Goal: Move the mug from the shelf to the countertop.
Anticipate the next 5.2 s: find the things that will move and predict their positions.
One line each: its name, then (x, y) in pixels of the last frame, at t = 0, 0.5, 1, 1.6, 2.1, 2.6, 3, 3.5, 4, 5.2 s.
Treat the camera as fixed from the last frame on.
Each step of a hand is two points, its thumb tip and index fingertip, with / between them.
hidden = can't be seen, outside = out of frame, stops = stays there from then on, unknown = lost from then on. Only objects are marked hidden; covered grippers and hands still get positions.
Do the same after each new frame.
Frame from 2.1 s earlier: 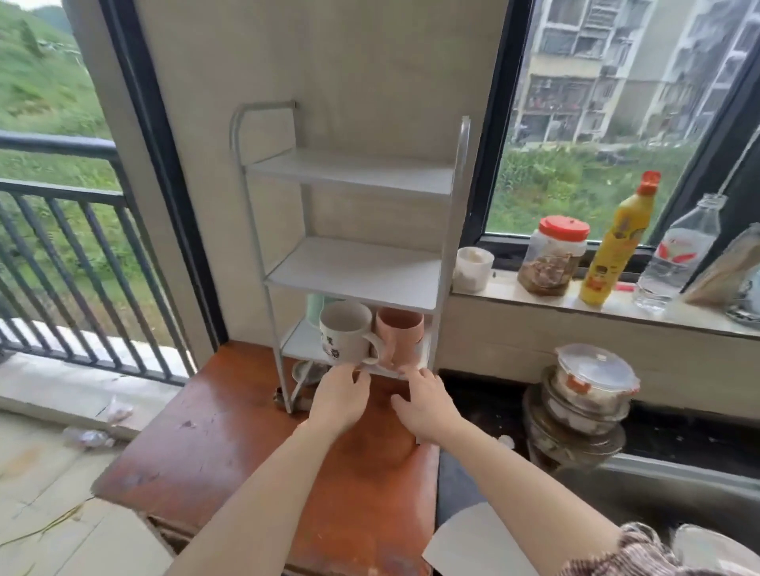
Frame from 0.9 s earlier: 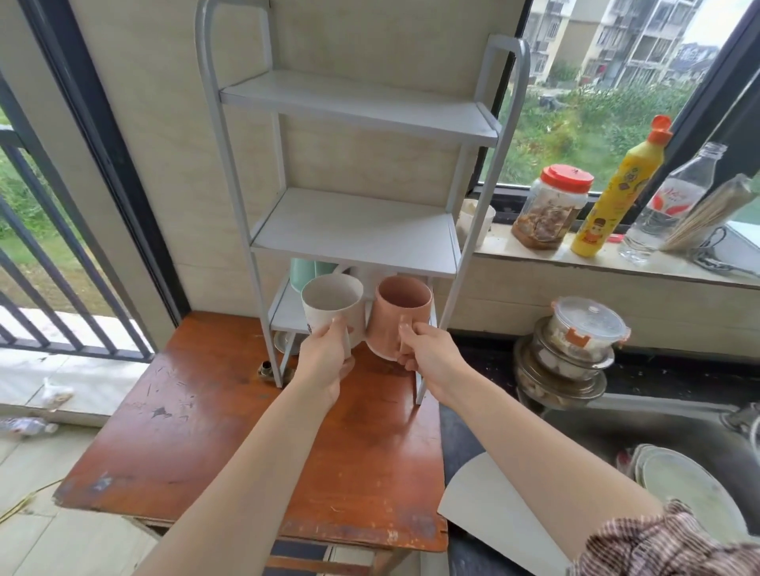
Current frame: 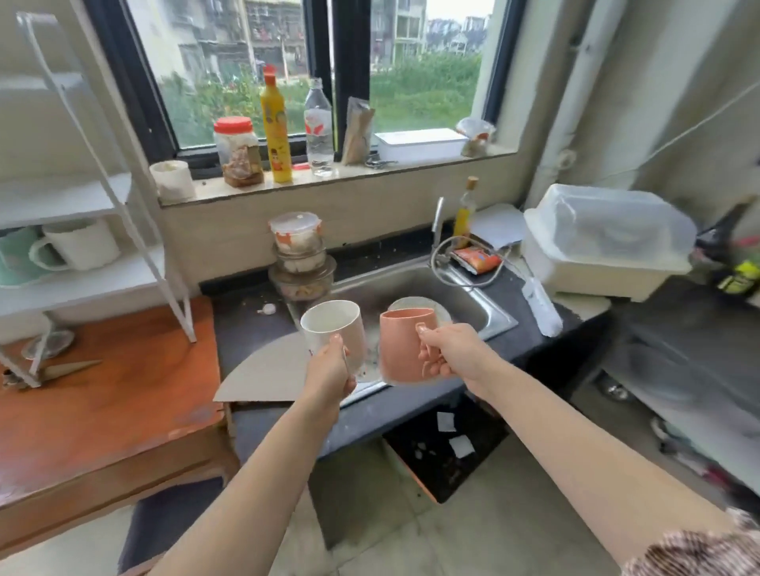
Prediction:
white mug with dark print: (334, 331) (637, 366) outside outside outside outside outside outside stops
salmon pink mug: (407, 344) (725, 418) outside outside outside outside stops
left hand: (334, 334)/(347, 350) (637, 374)/(621, 376) outside outside outside outside outside outside (648, 331)/(629, 331) (69, 337)/(62, 345)
right hand: (418, 327)/(427, 351) (755, 405)/outside outside outside outside outside outside outside (699, 341)/(689, 324) (131, 324)/(126, 301)

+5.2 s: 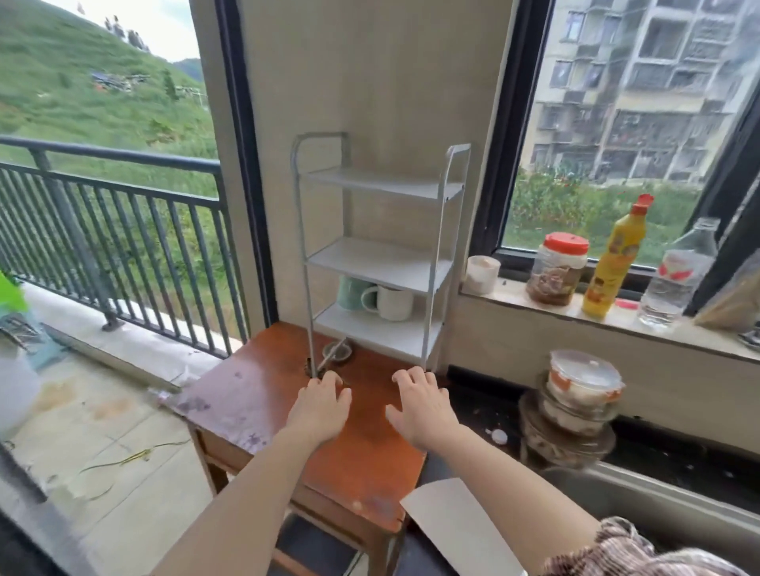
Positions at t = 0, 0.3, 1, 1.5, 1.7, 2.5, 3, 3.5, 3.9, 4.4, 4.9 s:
mint green mug: (354, 293) (354, 293) (354, 293) (350, 301) (349, 305) (465, 483) outside hidden hidden hidden hidden
cream white mug with small decal: (394, 302) (394, 302) (394, 302) (396, 320) (394, 324) (557, 565) hidden hidden hidden hidden hidden
left hand: (346, 387)/(340, 386) (334, 328)/(335, 328) (345, 305)/(352, 296) (352, 292)/(354, 308) (343, 298)/(349, 311) (455, 473)/(445, 510) outside unknown
right hand: (386, 403)/(395, 376) (364, 346)/(375, 332) (367, 291)/(362, 293) (383, 299)/(376, 317) (384, 307)/(377, 323) outside unknown

